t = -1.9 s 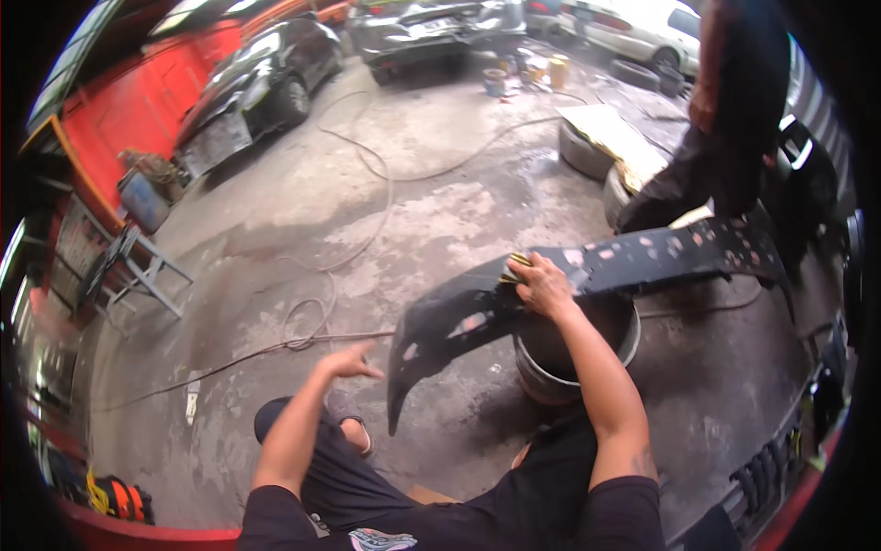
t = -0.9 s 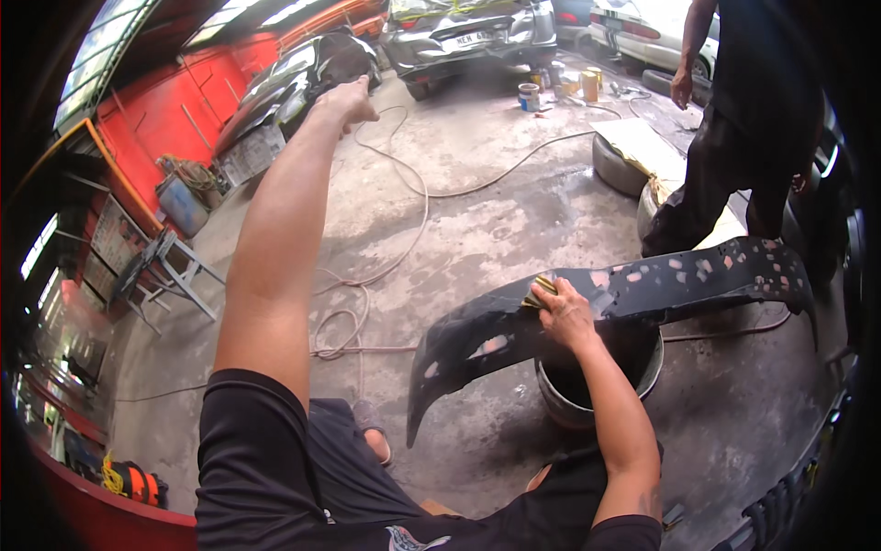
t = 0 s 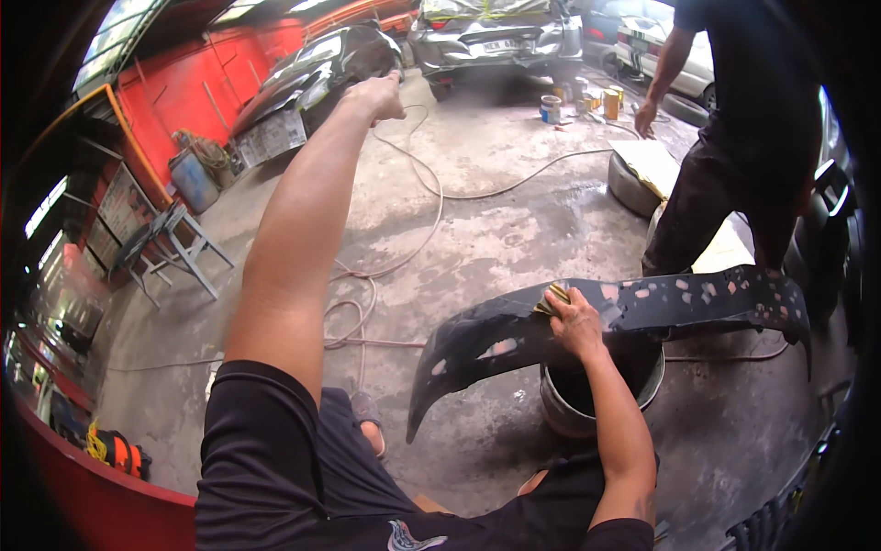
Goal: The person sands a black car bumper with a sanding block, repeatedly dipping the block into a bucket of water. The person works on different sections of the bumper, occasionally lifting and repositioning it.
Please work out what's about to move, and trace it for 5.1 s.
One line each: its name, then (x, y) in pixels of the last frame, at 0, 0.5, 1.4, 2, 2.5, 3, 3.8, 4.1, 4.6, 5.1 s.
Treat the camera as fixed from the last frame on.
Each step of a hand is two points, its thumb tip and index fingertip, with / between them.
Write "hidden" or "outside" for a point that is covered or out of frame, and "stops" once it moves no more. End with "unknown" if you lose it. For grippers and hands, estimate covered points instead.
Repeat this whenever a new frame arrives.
black car bumper: (617, 306) (616, 307) (613, 311) (632, 307) (592, 286) (611, 319) (560, 316) stops
yellow sanding block with sandpaper: (552, 300) (554, 300) (560, 300) (554, 299) (561, 327) (536, 335) (499, 346) (550, 333) (501, 351) (468, 380)
left hand: (401, 118)/(393, 71) (396, 116)/(386, 74) (374, 121)/(370, 80) (415, 350)/(417, 298) (432, 404)/(416, 357) (445, 409)/(420, 365) (430, 388)/(429, 385) (429, 381)/(435, 401) stops
right hand: (554, 320)/(547, 292) (555, 320)/(549, 294) (561, 320)/(554, 293) (550, 313)/(543, 288) (574, 350)/(564, 329) (611, 408)/(615, 398) (515, 361)/(495, 341) (565, 349)/(543, 327) (522, 364)/(496, 346) (497, 385)/(470, 374)

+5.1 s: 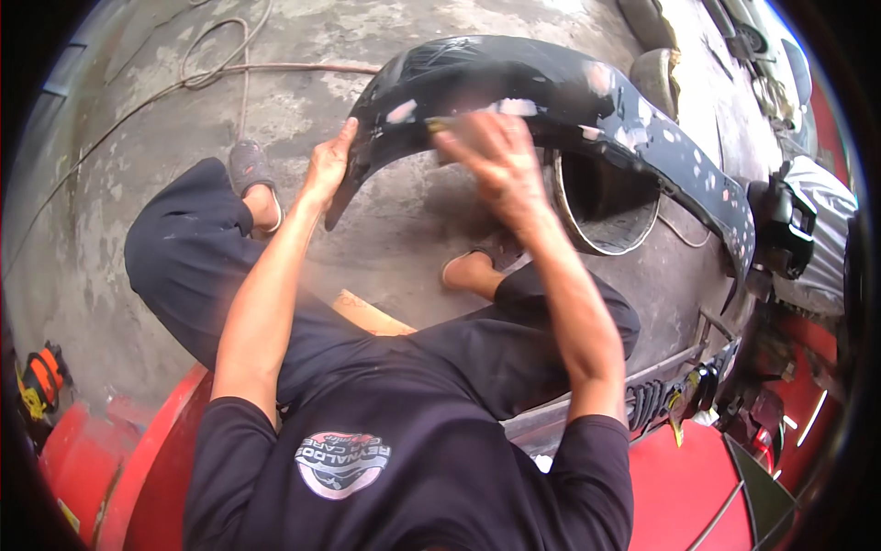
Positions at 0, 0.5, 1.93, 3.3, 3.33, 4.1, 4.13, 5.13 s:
black car bumper: (585, 99) (574, 91) (594, 104) (591, 104) (592, 104) (588, 104) (585, 101) (570, 86)
yellow sanding block with sandpaper: (445, 138) (463, 105) (426, 102) (418, 117) (438, 106) (425, 119) (440, 105) (416, 117)
left hand: (353, 120)/(359, 153) (370, 119)/(366, 157) (362, 119)/(364, 144) (369, 118)/(368, 146) stops
right hand: (486, 157)/(453, 131) (480, 122)/(443, 99) (458, 115)/(419, 98) (430, 134)/(401, 119) (449, 126)/(420, 107) (448, 130)/(411, 114) (462, 122)/(424, 100) (456, 116)/(414, 101)

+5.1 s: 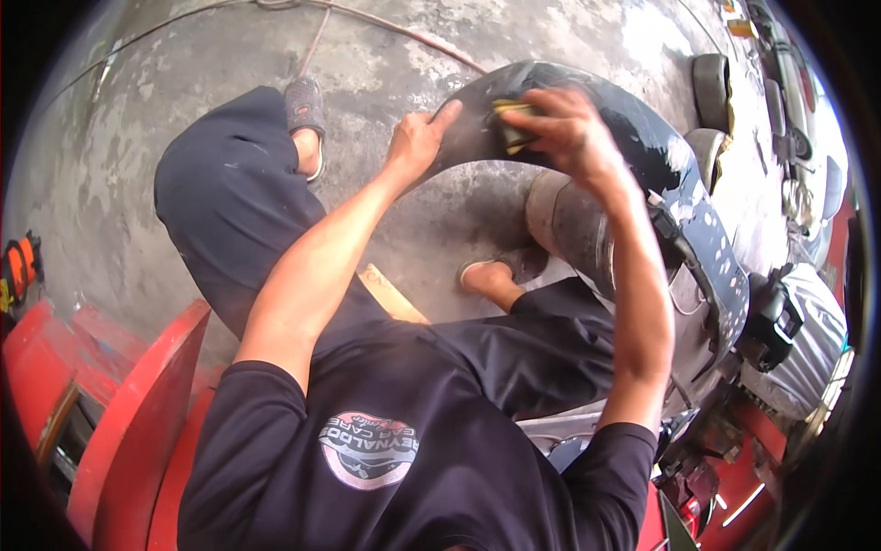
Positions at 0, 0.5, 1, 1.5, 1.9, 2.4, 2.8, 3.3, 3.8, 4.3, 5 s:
yellow sanding block with sandpaper: (513, 125) (554, 119) (504, 129) (568, 122) (549, 124) (513, 134) (533, 128) (530, 130) (514, 137) (558, 143) (543, 128)
right hand: (548, 139)/(520, 111) (560, 144)/(538, 112) (537, 149)/(503, 118) (572, 145)/(550, 112) (551, 146)/(528, 114) (536, 152)/(507, 125) (557, 150)/(535, 121) (545, 152)/(521, 122) (540, 157)/(514, 131) (559, 162)/(539, 132) (552, 151)/(527, 120)

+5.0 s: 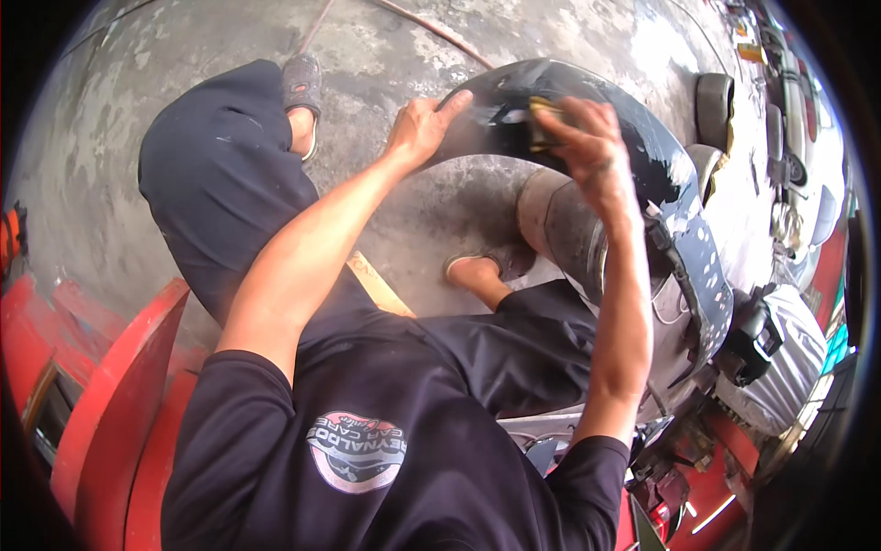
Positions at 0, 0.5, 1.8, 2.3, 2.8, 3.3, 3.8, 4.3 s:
yellow sanding block with sandpaper: (544, 124) (497, 120) (541, 122) (502, 126) (558, 126) (504, 121) (543, 126) (527, 122)
right hand: (551, 148)/(529, 115) (527, 146)/(494, 117) (542, 145)/(525, 113) (530, 148)/(505, 116) (561, 149)/(542, 115) (527, 147)/(506, 113) (560, 146)/(538, 116) (543, 147)/(524, 114)

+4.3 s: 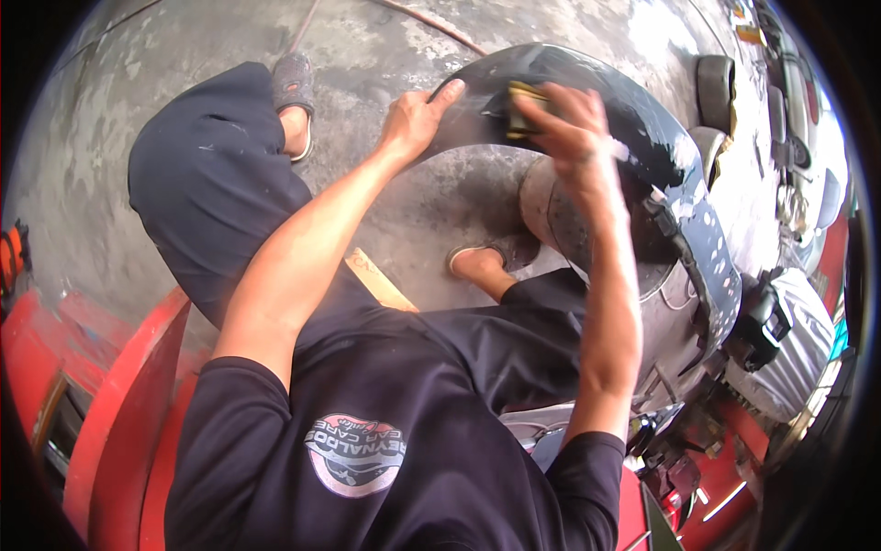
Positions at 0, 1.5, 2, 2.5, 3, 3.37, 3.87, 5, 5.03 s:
black car bumper: (647, 139) (647, 138) (660, 147) (646, 142) (646, 144) (659, 164) (650, 160) (661, 154) (663, 154)
yellow sanding block with sandpaper: (524, 110) (499, 114) (572, 116) (480, 169) (551, 174) (505, 113) (539, 123) (643, 169) (643, 167)
left hand: (463, 87)/(440, 118) (462, 88)/(438, 122) (461, 87)/(434, 123) (456, 84)/(429, 119) (456, 88)/(428, 123) (448, 82)/(420, 118) (436, 82)/(409, 116) (433, 68)/(421, 76) (435, 63)/(426, 65)
right hand: (542, 136)/(521, 102) (536, 143)/(502, 106) (585, 144)/(573, 107) (479, 177)/(516, 106) (551, 184)/(596, 134) (536, 146)/(534, 106) (565, 152)/(557, 117) (638, 190)/(651, 163) (637, 189)/(650, 162)

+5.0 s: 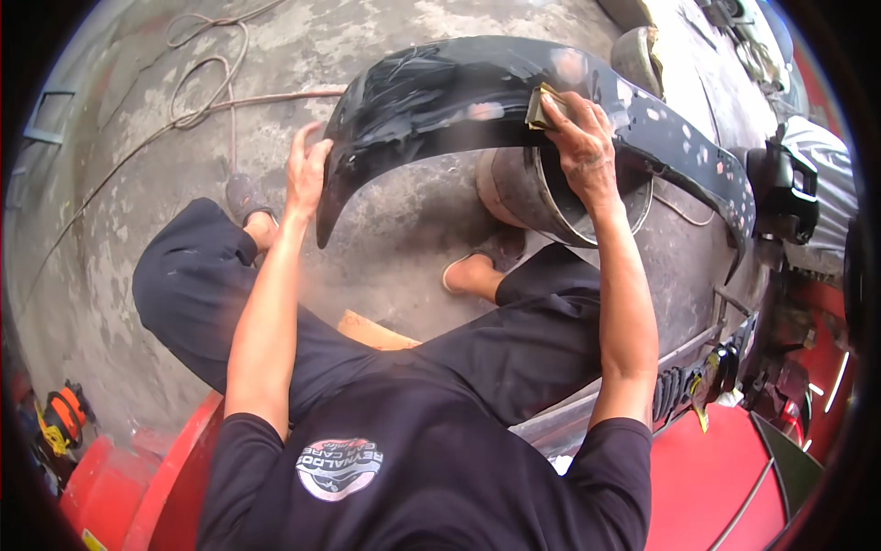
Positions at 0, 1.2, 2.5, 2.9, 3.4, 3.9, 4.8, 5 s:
black car bumper: (567, 83) (564, 104) (558, 102) (562, 99) (569, 89) (573, 101) (565, 101) (571, 95)
yellow sanding block with sandpaper: (542, 107) (409, 125) (414, 98) (458, 121) (547, 113) (490, 115) (416, 138) (536, 111)
left hand: (324, 133)/(326, 136) (343, 117)/(347, 140) (345, 128)/(342, 157) (342, 122)/(341, 155) (351, 111)/(347, 145) (354, 110)/(350, 145) (337, 111)/(331, 146) (346, 108)/(348, 132)
right hand: (555, 132)/(543, 98) (433, 144)/(401, 116) (449, 109)/(411, 85) (494, 135)/(459, 106) (561, 135)/(541, 101) (503, 137)/(481, 106) (446, 148)/(412, 128) (547, 132)/(532, 105)

